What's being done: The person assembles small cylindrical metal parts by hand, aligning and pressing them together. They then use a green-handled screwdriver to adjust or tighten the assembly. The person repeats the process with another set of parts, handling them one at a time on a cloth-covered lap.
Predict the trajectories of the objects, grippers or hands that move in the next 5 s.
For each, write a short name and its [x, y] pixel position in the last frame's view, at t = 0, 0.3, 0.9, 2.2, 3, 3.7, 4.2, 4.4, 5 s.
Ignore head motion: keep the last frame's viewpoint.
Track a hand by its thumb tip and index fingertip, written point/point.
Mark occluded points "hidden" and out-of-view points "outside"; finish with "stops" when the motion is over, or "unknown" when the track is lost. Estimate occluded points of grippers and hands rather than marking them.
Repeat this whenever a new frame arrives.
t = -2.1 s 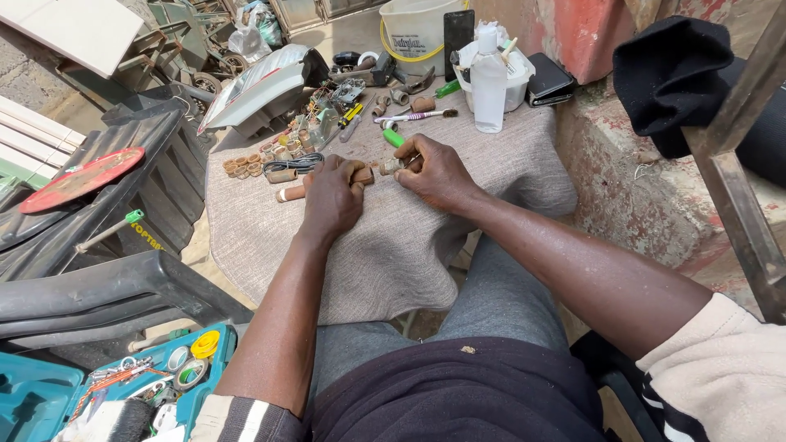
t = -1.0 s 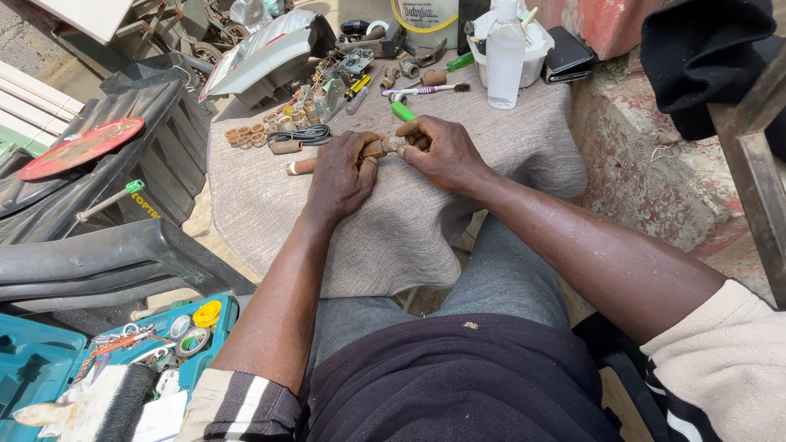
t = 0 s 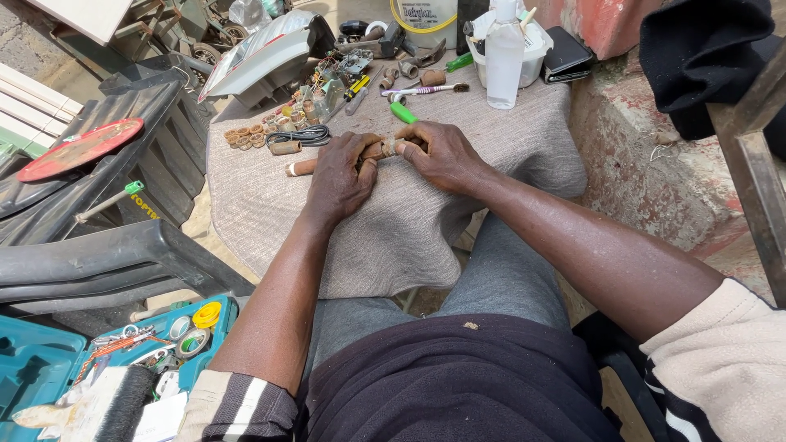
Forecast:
left hand: [375, 161]/[383, 141] [376, 162]/[383, 141] [376, 162]/[383, 140] [377, 160]/[384, 137] [375, 160]/[384, 140] [374, 160]/[387, 142] [378, 161]/[386, 142] [380, 159]/[386, 143] [387, 173]/[379, 149]
right hand: [397, 142]/[395, 135] [398, 140]/[397, 134] [402, 153]/[396, 136] [401, 151]/[394, 134] [398, 150]/[392, 132] [398, 152]/[392, 138] [389, 140]/[393, 142] [396, 150]/[397, 141] [395, 158]/[395, 145]

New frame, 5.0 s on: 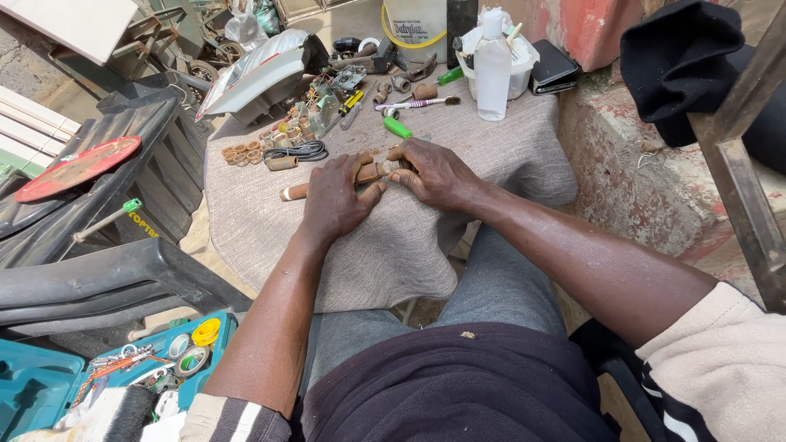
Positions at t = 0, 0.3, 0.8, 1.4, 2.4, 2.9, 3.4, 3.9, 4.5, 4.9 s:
brown pipe with white-taped end: [330, 183] [321, 184] [306, 241] [326, 240] [319, 242] [324, 234] [320, 236] [319, 242] [318, 244] [322, 235]
metal pipe fitting: [389, 167] [387, 168] [386, 222] [407, 239] [395, 241] [406, 243] [397, 244] [396, 232] [394, 239] [401, 238]
left hand: [381, 185]/[373, 162] [373, 181]/[356, 173] [351, 228]/[348, 224] [374, 238]/[370, 238] [372, 242]/[365, 238] [373, 231]/[370, 235] [364, 232]/[366, 240] [366, 226]/[364, 234] [364, 238]/[367, 238] [364, 227]/[363, 235]
right hand: [388, 170]/[389, 157] [382, 176]/[384, 159] [382, 233]/[384, 213] [395, 258]/[428, 256] [395, 244]/[418, 242] [383, 260]/[417, 257] [386, 266]/[417, 260] [393, 228]/[414, 224] [397, 242]/[413, 235] [391, 255]/[409, 257]

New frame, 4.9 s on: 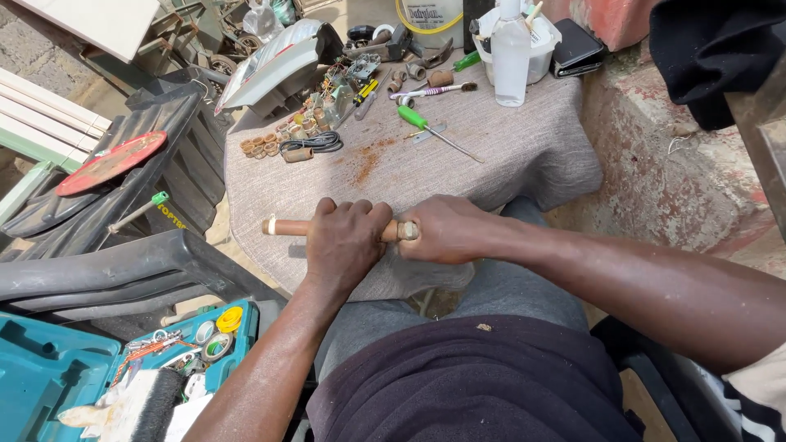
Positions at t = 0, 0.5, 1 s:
metal pipe fitting: [409, 231] [417, 254] [402, 239]
left hand: [372, 221]/[371, 229] [394, 226]/[390, 238] [374, 222]/[374, 232]
right hand: [399, 248]/[418, 249] [406, 293]/[444, 266] [394, 242]/[414, 262]

